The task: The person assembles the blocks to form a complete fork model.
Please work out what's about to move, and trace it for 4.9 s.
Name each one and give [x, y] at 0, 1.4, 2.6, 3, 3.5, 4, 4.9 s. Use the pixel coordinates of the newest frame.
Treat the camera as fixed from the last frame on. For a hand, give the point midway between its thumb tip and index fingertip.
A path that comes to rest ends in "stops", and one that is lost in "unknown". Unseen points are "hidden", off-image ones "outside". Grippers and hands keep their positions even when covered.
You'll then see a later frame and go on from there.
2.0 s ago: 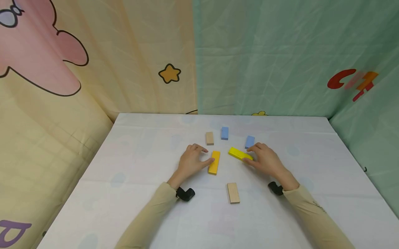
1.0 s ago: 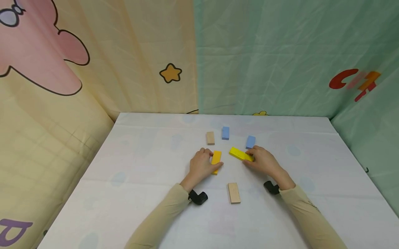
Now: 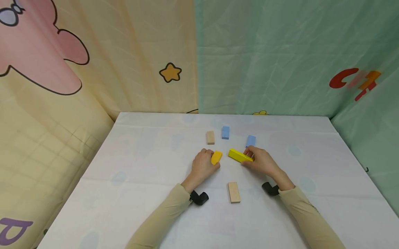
long orange block: [216, 159] [228, 163] stops
long yellow block: [241, 156] [243, 151] [243, 151] [240, 150] [232, 147] [226, 147] [226, 147]
left hand: [215, 159] [226, 160] [224, 160] [227, 170] [228, 171] unknown
right hand: [243, 160] [245, 155] [245, 156] [242, 153] [234, 148] [227, 146] [231, 147]

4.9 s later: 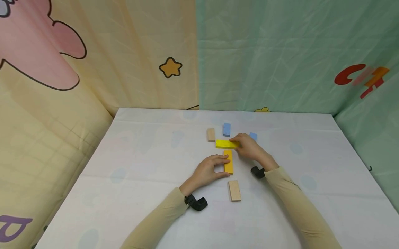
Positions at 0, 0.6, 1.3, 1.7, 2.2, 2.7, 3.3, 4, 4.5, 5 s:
right hand: [232, 145] [232, 146] [232, 146] [232, 147] [232, 147] [233, 147] [233, 147] [235, 151] [237, 173] [237, 194]

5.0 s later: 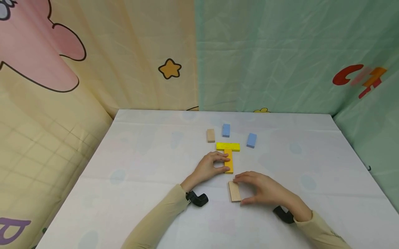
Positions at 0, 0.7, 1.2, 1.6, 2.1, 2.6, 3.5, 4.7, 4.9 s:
plain wooden block: [234, 192] [232, 188] [231, 185] [230, 183] stops
left hand: [229, 166] [229, 166] [229, 166] [229, 165] [228, 165] [229, 165] [228, 166] [231, 175] [231, 175]
right hand: [236, 194] [234, 193] [234, 191] [232, 189] [232, 187] [231, 187] [234, 183] stops

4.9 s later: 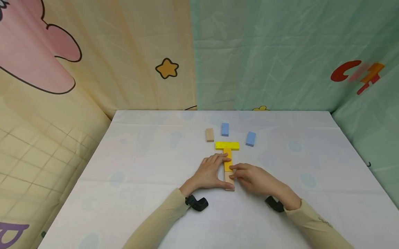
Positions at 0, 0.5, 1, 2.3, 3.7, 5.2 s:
small blue block: [251, 139] [251, 139] [250, 138] [238, 134] [235, 135] [235, 136]
right hand: [234, 180] [237, 162] [248, 144] [237, 140] stops

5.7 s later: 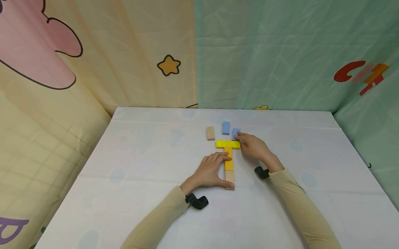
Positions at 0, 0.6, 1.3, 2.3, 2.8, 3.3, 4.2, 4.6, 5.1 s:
right hand: [237, 140] [237, 140] [237, 138] [229, 133] [230, 136] [231, 137] [230, 139] [229, 139] [228, 142]

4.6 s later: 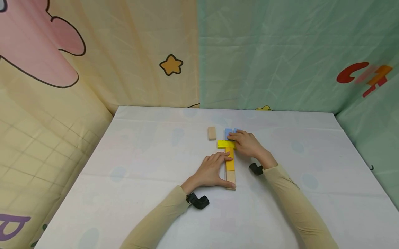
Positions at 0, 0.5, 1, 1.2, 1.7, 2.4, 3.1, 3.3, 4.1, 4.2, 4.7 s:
right hand: [231, 139] [229, 142] [230, 146] stops

